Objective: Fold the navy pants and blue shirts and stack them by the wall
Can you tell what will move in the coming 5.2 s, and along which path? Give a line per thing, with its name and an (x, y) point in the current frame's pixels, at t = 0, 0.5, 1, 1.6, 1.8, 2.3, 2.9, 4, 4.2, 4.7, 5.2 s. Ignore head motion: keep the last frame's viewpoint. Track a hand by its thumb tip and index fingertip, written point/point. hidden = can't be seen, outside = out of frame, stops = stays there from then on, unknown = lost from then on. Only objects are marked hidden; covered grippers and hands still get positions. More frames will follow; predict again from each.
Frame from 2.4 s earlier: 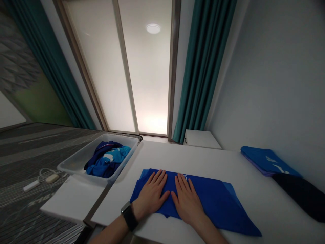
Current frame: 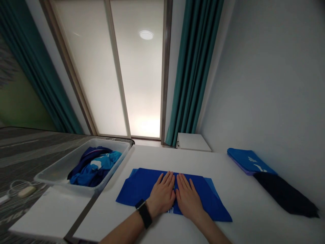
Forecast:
royal blue printed T-shirt: (173, 192) (173, 192) (173, 192) (173, 192) (173, 192) (172, 192) (176, 181) (174, 173) (175, 179) (177, 182) (177, 182)
left hand: (175, 191)/(177, 176) (167, 185)/(166, 172) (148, 180)/(147, 169) (142, 172)/(146, 169) (143, 169)/(144, 171) (140, 172)/(141, 172) (147, 162)/(147, 164) (141, 182)/(141, 184) (137, 186)/(140, 189) (142, 184)/(147, 178) (155, 176)/(157, 165)
right hand: (178, 189)/(177, 176) (183, 189)/(187, 176) (196, 189)/(200, 177) (201, 180)/(198, 173) (200, 177)/(197, 175) (201, 179)/(200, 180) (204, 171)/(205, 174) (213, 189)/(208, 189) (217, 198)/(211, 198) (223, 202)/(214, 199) (188, 181)/(187, 170)

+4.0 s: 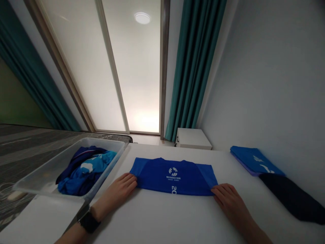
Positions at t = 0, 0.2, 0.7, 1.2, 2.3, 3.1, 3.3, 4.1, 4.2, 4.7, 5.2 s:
royal blue printed T-shirt: (174, 177) (174, 184) (176, 189) (176, 188) (176, 188) (176, 188) (177, 189) (180, 191) (182, 192) (190, 191) (191, 191)
left hand: (136, 187)/(137, 190) (133, 193)/(136, 195) (137, 190)/(144, 183) (153, 179)/(155, 167) (138, 169)/(141, 163) (136, 167)/(138, 166) (135, 167)/(135, 169) (146, 161)/(147, 160) (152, 161)/(154, 159) (176, 165)/(177, 164) (175, 163)/(175, 163)
right hand: (216, 195)/(210, 194) (221, 205)/(214, 204) (228, 210)/(218, 206) (189, 185)/(188, 172) (191, 185)/(190, 172) (130, 203)/(130, 203) (129, 199)/(128, 200) (147, 197)/(147, 193) (154, 197)/(154, 195) (178, 201)/(179, 200) (186, 196)/(184, 184)

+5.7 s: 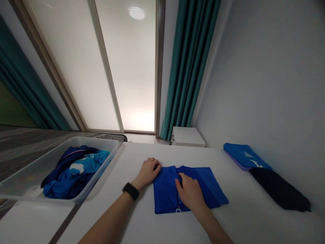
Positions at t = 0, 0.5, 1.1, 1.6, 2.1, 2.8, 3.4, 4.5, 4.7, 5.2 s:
royal blue printed T-shirt: (186, 188) (186, 188) (186, 189) (187, 188) (186, 189) (184, 189) (179, 191) stops
left hand: (160, 165)/(160, 168) (161, 168)/(161, 170) (162, 172)/(163, 172) (162, 169)/(162, 170) (162, 171)/(165, 170) (164, 172)/(165, 172) (159, 190)/(161, 177) (173, 199)/(175, 185) (173, 200)/(176, 188) (170, 202)/(172, 196)
right hand: (178, 178)/(178, 175) (175, 178)/(173, 177) (170, 173)/(168, 167) (169, 168)/(169, 168) (179, 177)/(173, 177) (179, 204)/(173, 204) (191, 189)/(189, 180) (184, 198)/(184, 194) (184, 199)/(182, 193) (189, 204)/(186, 203)

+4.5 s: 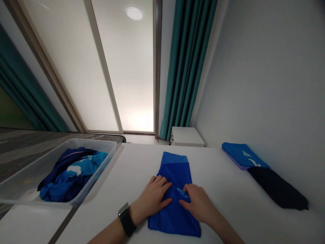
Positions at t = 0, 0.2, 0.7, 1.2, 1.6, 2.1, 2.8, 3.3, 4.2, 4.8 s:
royal blue printed T-shirt: (175, 192) (175, 192) (176, 194) (175, 193) (176, 186) (176, 186) (175, 186) (175, 185) (174, 188) (173, 190)
left hand: (171, 201)/(173, 186) (171, 201)/(174, 189) (168, 204)/(169, 197) (167, 192)/(168, 190) (168, 176)/(170, 171) (160, 194)/(159, 181) (160, 197)/(162, 190) (159, 194)/(161, 194) (154, 203)/(157, 205) (160, 205)/(170, 186)
right hand: (182, 200)/(183, 195) (182, 201)/(180, 194) (187, 205)/(184, 205) (189, 199)/(186, 198) (188, 183)/(182, 173) (186, 183)/(181, 173) (188, 179)/(186, 168) (194, 204)/(192, 191) (193, 207)/(185, 200) (184, 196)/(179, 182)

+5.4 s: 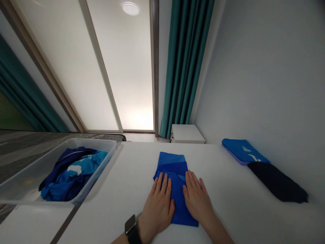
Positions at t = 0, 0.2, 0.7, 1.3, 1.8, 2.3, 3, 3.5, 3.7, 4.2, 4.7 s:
royal blue printed T-shirt: (175, 187) (175, 187) (175, 187) (172, 187) (172, 185) (173, 185) (167, 186) (166, 181) stops
left hand: (171, 201)/(172, 180) (171, 199)/(172, 179) (163, 198)/(167, 180) (164, 229)/(173, 206) (162, 223)/(170, 206) (158, 208)/(168, 204) (152, 180)/(158, 180) (155, 184)/(148, 165) (153, 185)/(151, 169) (154, 167)/(155, 169) (155, 167)/(156, 164)
right hand: (185, 186)/(186, 173) (189, 188)/(183, 171) (176, 195)/(176, 178) (187, 223)/(175, 208) (194, 212)/(184, 208) (195, 215)/(186, 210) (183, 176)/(183, 182) (179, 167)/(180, 158) (179, 167)/(177, 158) stops

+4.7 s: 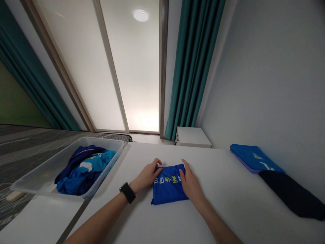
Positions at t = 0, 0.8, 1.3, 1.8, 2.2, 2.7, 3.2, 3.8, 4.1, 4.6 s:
left hand: (161, 168)/(161, 166) (158, 165)/(160, 166) (160, 166)/(160, 172) (160, 166)/(160, 171) (160, 165)/(161, 167) (160, 164)/(162, 164) (173, 185)/(174, 171) (146, 168)/(149, 168) (159, 167)/(158, 171) (157, 168)/(157, 173)
right hand: (182, 170)/(182, 160) (188, 175)/(187, 167) (181, 166)/(179, 169) (184, 166)/(180, 167) (164, 180)/(163, 170) (174, 179)/(176, 168) (180, 178)/(178, 167) (183, 169)/(179, 167) (185, 167)/(184, 170) (183, 166)/(181, 170)

